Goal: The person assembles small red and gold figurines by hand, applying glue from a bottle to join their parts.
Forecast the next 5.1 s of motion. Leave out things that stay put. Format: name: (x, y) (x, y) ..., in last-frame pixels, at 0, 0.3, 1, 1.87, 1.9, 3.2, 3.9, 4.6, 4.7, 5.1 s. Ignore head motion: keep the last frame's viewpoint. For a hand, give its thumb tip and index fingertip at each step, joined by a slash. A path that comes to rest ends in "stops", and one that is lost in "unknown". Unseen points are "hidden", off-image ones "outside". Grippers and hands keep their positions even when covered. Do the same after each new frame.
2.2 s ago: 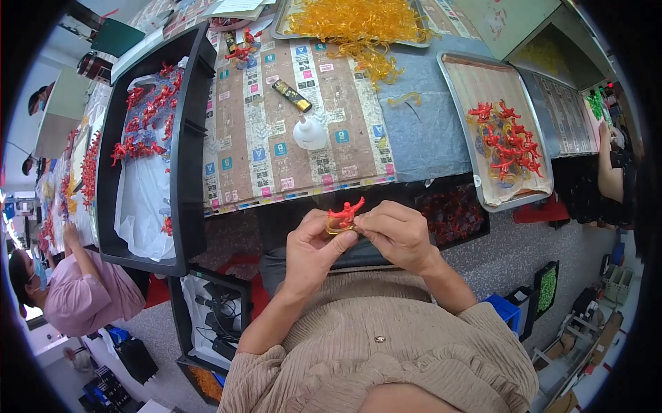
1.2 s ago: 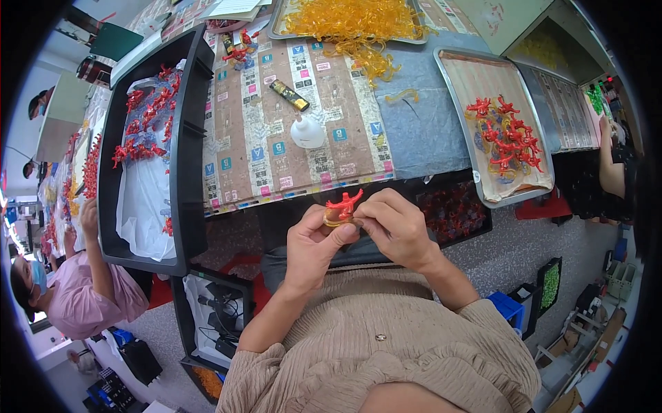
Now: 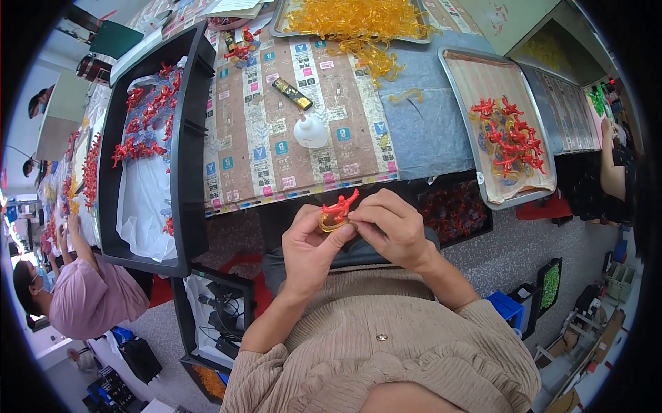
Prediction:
red figurine with gold ribbon: (339, 211) (339, 209) (335, 208) (337, 210) (337, 210) (329, 209) (327, 207) (331, 204) (329, 203) (331, 198)
left hand: (351, 228)/(346, 209) (349, 228)/(346, 212) (347, 226)/(341, 208) (348, 229)/(344, 212) (348, 229)/(346, 213) (338, 227)/(334, 211) (334, 224)/(332, 208) (338, 224)/(328, 205) stops
right hand: (357, 224)/(357, 214) (357, 222)/(357, 215) (355, 218)/(354, 210) (352, 223)/(356, 217) (353, 223)/(356, 217) (348, 216)/(350, 212) (344, 215)/(348, 211) (326, 232)/(329, 224) (324, 230)/(327, 219) (327, 221)/(329, 212)

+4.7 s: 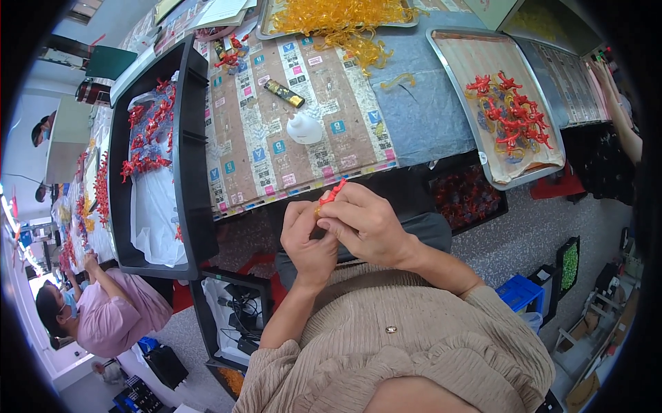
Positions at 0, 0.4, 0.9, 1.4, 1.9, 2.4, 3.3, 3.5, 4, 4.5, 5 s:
left hand: (340, 217)/(328, 198) (341, 213)/(328, 196) (342, 216)/(338, 199) (343, 222)/(340, 203) stops
right hand: (327, 224)/(328, 213) (329, 216)/(329, 207) (350, 209)/(350, 198) (350, 214)/(356, 206) (347, 212)/(354, 205) (347, 211)/(352, 203) (349, 217)/(354, 208) (348, 218)/(354, 208) (350, 219)/(354, 212) (356, 209)/(354, 211) (355, 215)/(358, 207)

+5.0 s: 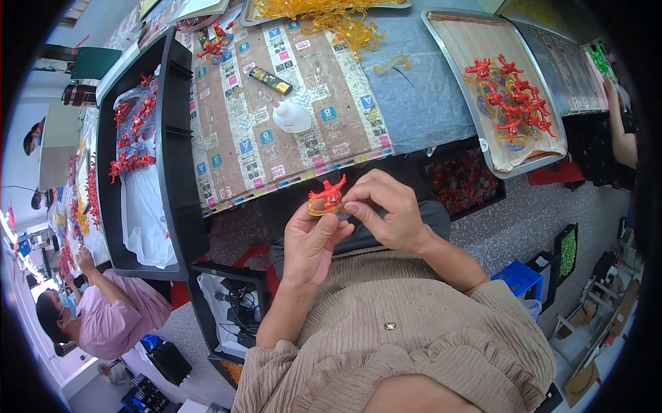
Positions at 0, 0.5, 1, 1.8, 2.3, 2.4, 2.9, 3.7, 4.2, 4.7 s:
red figurine with gold ribbon: (329, 195) (332, 195) (333, 196) (344, 200) stops
left hand: (328, 215)/(330, 196) (337, 216)/(335, 197) (341, 215)/(337, 200) (348, 219)/(348, 203) (345, 219)/(346, 204) (343, 218)/(344, 203) (346, 218)/(345, 202) (348, 217)/(346, 200) (339, 217)/(336, 198) (340, 217)/(335, 200)
right hand: (349, 206)/(351, 198) (351, 208)/(354, 198) (350, 208)/(354, 199) (357, 215)/(358, 206) stops

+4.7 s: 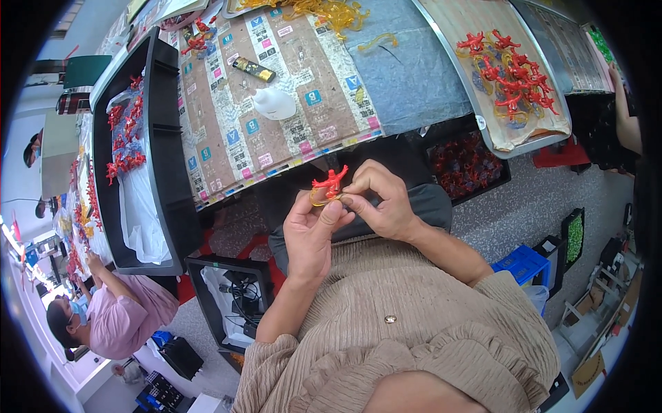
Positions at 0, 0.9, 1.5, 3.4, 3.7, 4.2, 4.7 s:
red figurine with gold ribbon: (331, 184) (323, 191) (320, 196) (314, 215) (316, 217) (318, 218) (322, 215)
left hand: (332, 203)/(326, 186) (327, 209)/(327, 192) (323, 215)/(321, 197) (322, 233)/(318, 213) (324, 231)/(321, 212) (325, 229)/(322, 217) (325, 234)/(324, 217)
right hand: (344, 199)/(352, 193) (340, 203)/(346, 198) (337, 209)/(342, 206) (335, 227)/(341, 221) stops

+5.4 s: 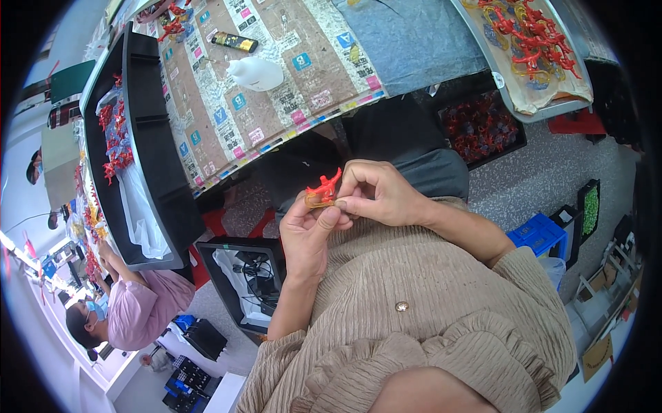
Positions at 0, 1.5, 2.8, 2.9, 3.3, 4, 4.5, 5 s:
red figurine with gold ribbon: (325, 189) (324, 192) (324, 182) (324, 182) (326, 177) (332, 170) (342, 157) (350, 152)
left hand: (335, 209)/(331, 190) (331, 210)/(330, 195) (320, 196)/(325, 181) (320, 195)/(326, 181) (319, 187)/(333, 176) (336, 188)/(323, 165) (344, 179)/(330, 154) (348, 175)/(337, 146)
right hand: (341, 205)/(351, 198) (339, 209)/(349, 202) (348, 191)/(345, 193) (348, 191)/(346, 193) (346, 182)/(347, 190) (342, 200)/(347, 181) (347, 172)/(348, 172) (354, 171)/(361, 172)

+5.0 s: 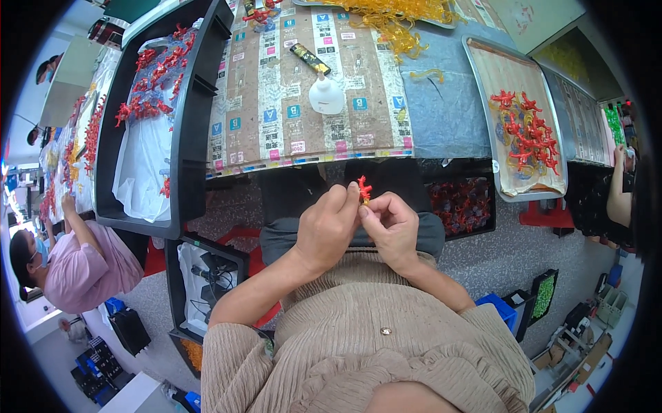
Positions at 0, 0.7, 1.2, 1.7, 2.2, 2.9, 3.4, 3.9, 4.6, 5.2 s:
red figurine with gold ribbon: (364, 191) (364, 186) (367, 204) stops
left hand: (355, 210)/(357, 182) (353, 209)/(357, 181) (358, 224)/(356, 197) (358, 226)/(359, 199) (357, 226)/(358, 197) (357, 226)/(358, 197) (357, 227)/(359, 198) (356, 225)/(359, 198) (353, 225)/(357, 199) (357, 221)/(360, 194)
right hand: (361, 208)/(366, 210) (361, 201)/(365, 193) (356, 234)/(349, 191) stops

